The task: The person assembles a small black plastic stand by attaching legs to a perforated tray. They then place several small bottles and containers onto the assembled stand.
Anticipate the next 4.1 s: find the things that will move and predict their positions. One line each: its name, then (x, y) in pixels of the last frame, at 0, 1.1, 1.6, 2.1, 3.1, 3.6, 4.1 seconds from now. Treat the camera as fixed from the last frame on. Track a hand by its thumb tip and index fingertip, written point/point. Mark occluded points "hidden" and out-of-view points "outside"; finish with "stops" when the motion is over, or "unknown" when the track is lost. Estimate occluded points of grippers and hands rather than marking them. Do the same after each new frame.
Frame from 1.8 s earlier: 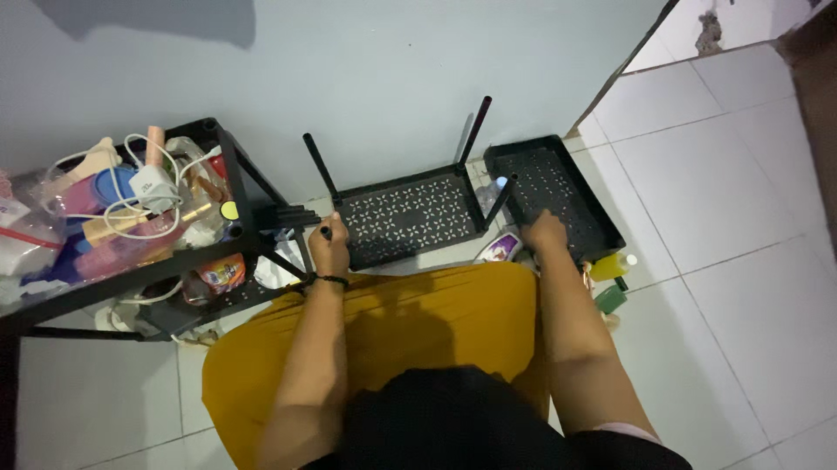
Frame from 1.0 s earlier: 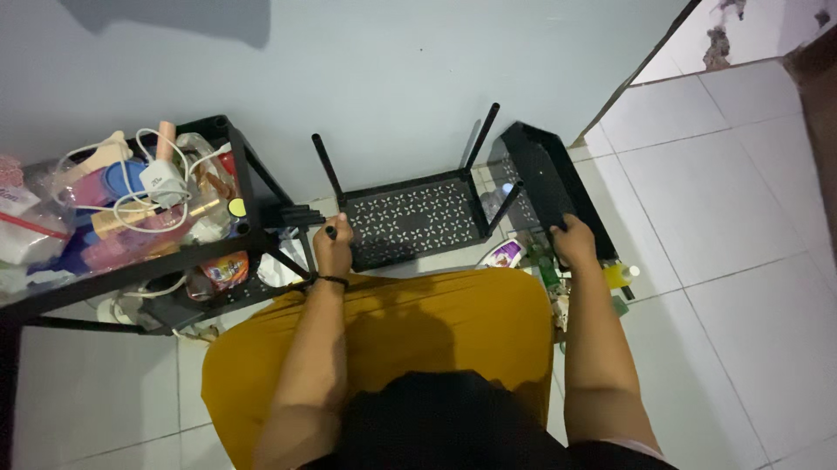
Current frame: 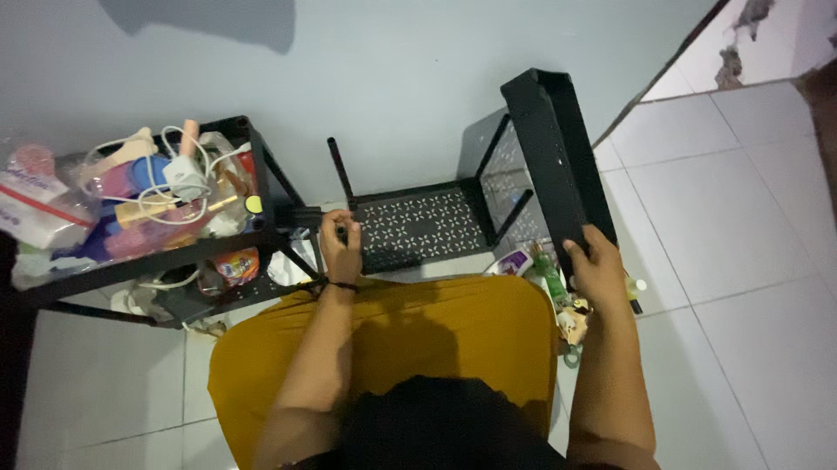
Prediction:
black perforated plastic tray: (547, 176) (455, 177) (430, 179) (419, 163) (417, 172) (425, 158) (427, 159)
left hand: (354, 221)/(346, 214) (378, 229)/(368, 199) (335, 219)/(332, 190) (331, 208)/(328, 181) (331, 211)/(327, 187) (327, 187)/(328, 173) (326, 186)/(331, 173)
right hand: (568, 249)/(573, 241) (512, 250)/(509, 238) (509, 229)/(500, 229) (555, 178)/(535, 177) (544, 180)/(530, 186) (548, 182)/(535, 183) (547, 180)/(533, 180)

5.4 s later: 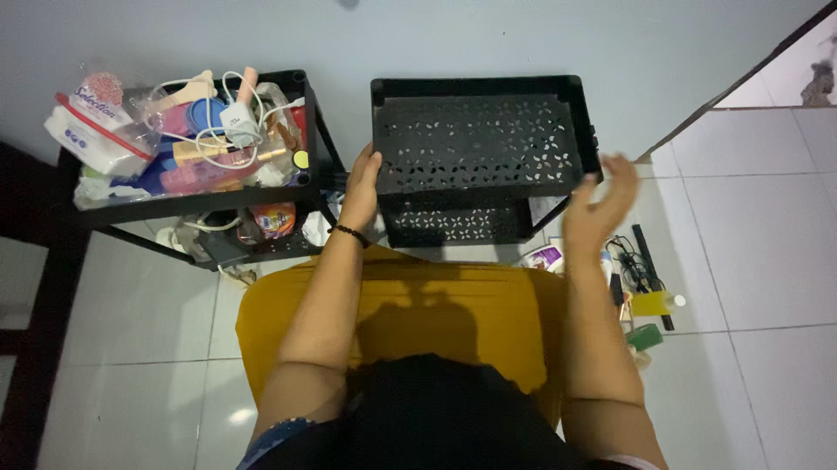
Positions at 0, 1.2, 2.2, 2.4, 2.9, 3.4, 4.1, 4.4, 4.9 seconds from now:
left hand: (376, 155)/(383, 140) (381, 205)/(386, 203) (384, 202)/(387, 195) (383, 204)/(387, 197) (376, 164)/(372, 145) (385, 120)/(385, 105) (389, 117)/(390, 109) (386, 109)/(389, 102) (388, 114)/(384, 104)
right hand: (589, 178)/(604, 159) (434, 194)/(428, 187) (434, 194)/(426, 187) (434, 196)/(428, 187) (435, 196)/(429, 188) (444, 203)/(433, 193) stops

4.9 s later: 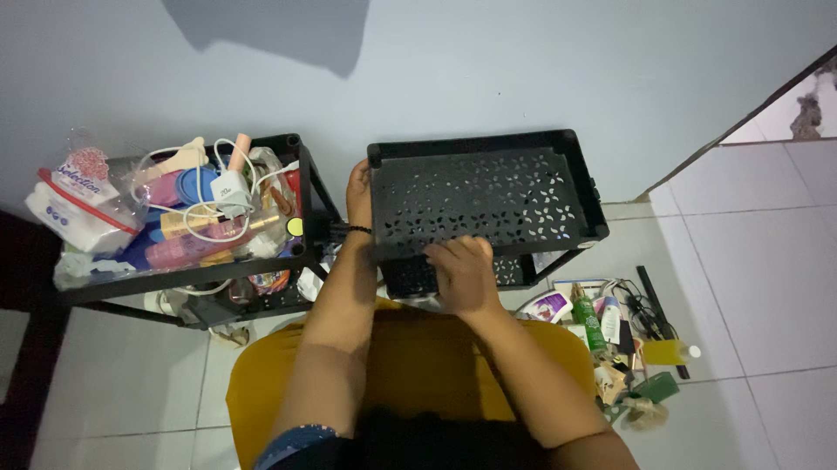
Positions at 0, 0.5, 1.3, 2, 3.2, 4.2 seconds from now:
left hand: (382, 169)/(378, 160) (358, 167)/(379, 152) (375, 188)/(374, 159) (372, 195)/(369, 165) stops
right hand: (440, 263)/(428, 251) (435, 256)/(428, 246) (583, 181)/(574, 169) (564, 165)/(556, 151) (568, 153)/(557, 153) (577, 140)/(553, 155)

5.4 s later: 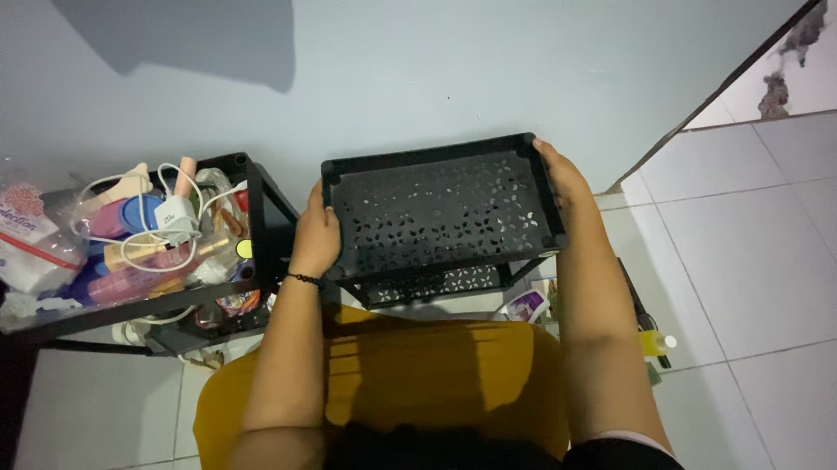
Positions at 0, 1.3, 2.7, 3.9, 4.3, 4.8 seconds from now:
green spray bottle with gold cap: hidden hidden hidden (565, 317) (559, 301) (561, 309)
left hand: (329, 208)/(320, 174) (329, 208)/(320, 177) (330, 214)/(318, 192) (351, 270)/(327, 248) (354, 270)/(328, 244) (354, 273)/(338, 249)
right hand: (537, 138)/(523, 151) (548, 146)/(529, 149) (543, 223)/(534, 191) (587, 264)/(596, 241) (559, 306)/(573, 306) (553, 314)/(569, 312)

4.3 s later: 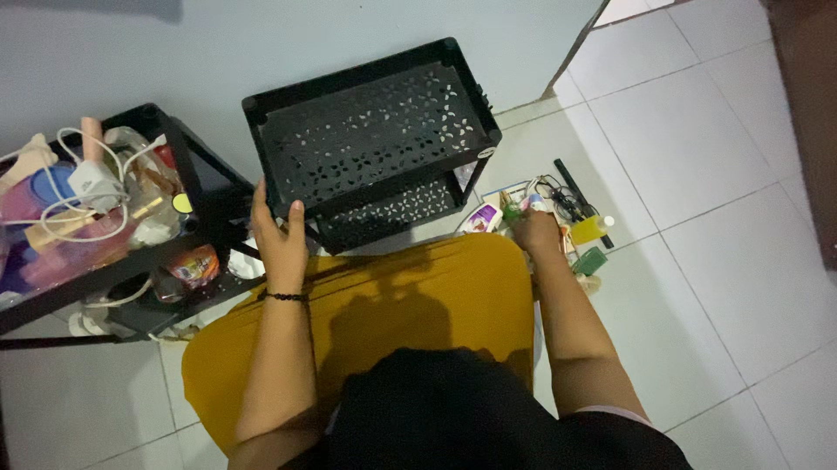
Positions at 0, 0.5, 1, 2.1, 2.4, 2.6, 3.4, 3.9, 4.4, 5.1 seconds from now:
green spray bottle with gold cap: (511, 214) (513, 221) (540, 188) (249, 73) (256, 65) (253, 63) (263, 76) (240, 57) stops
white and purple lotion bottle: (480, 221) (480, 221) (480, 221) (480, 221) (480, 221) (480, 221) (480, 221) (474, 215) (464, 215) (427, 123)
left hand: (299, 202)/(265, 180) (298, 204)/(275, 180) (320, 212)/(310, 191) (283, 106)/(249, 88) (283, 104)/(253, 83) (281, 100)/(250, 84) (292, 116)/(246, 82) (307, 149)/(254, 111) (305, 152)/(262, 121) (413, 185)/(403, 146)
right hand: (512, 220)/(525, 218) (507, 228)/(522, 224) (536, 190)/(556, 180) (407, 154)/(401, 149) (409, 154)/(402, 148) (410, 153)/(403, 147) (527, 203)/(521, 197) (479, 225)/(470, 212) (486, 215)/(480, 210) (440, 160)/(441, 129)

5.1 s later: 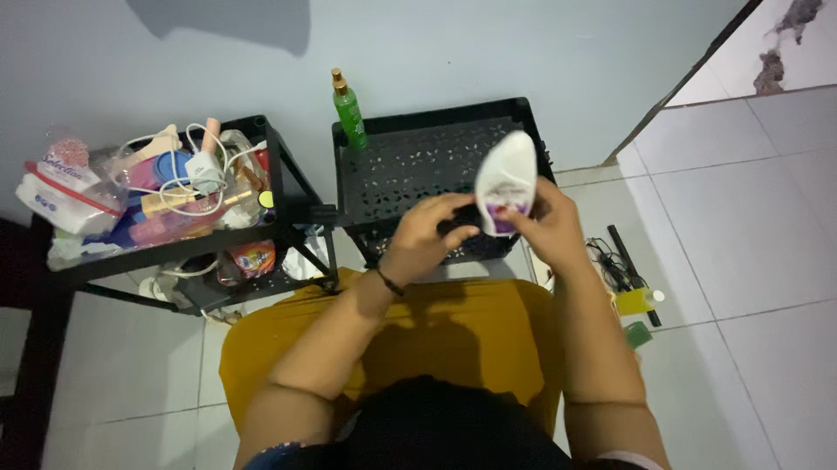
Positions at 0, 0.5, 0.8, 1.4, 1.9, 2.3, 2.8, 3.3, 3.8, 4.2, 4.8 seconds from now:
white and purple lotion bottle: (506, 183) (430, 131) (407, 114) (405, 110) (398, 102) (393, 99) (382, 99) stops
small white tube with blue cap: (568, 271) (568, 271) (568, 271) (568, 271) (568, 271) (568, 271) (568, 271) (561, 273) (557, 273) (573, 260) (517, 177)
left hand: (475, 233)/(472, 196) (416, 151)/(413, 132) (399, 129)/(391, 117) (398, 102)/(391, 69) (388, 88)/(385, 62) (378, 87)/(377, 61) (398, 139)/(395, 101) (416, 185)/(413, 175) (417, 188)/(415, 178) (414, 187)/(412, 179) (427, 186)/(427, 168)
right hand: (503, 214)/(508, 187) (459, 198)/(472, 160) (460, 202)/(466, 178) (463, 203)/(467, 188) (463, 203)/(465, 191) (463, 203)/(466, 192) (464, 203)/(467, 197) (582, 230)/(586, 221) (555, 286)/(556, 266) (565, 268)/(568, 259) (516, 185)/(523, 179)

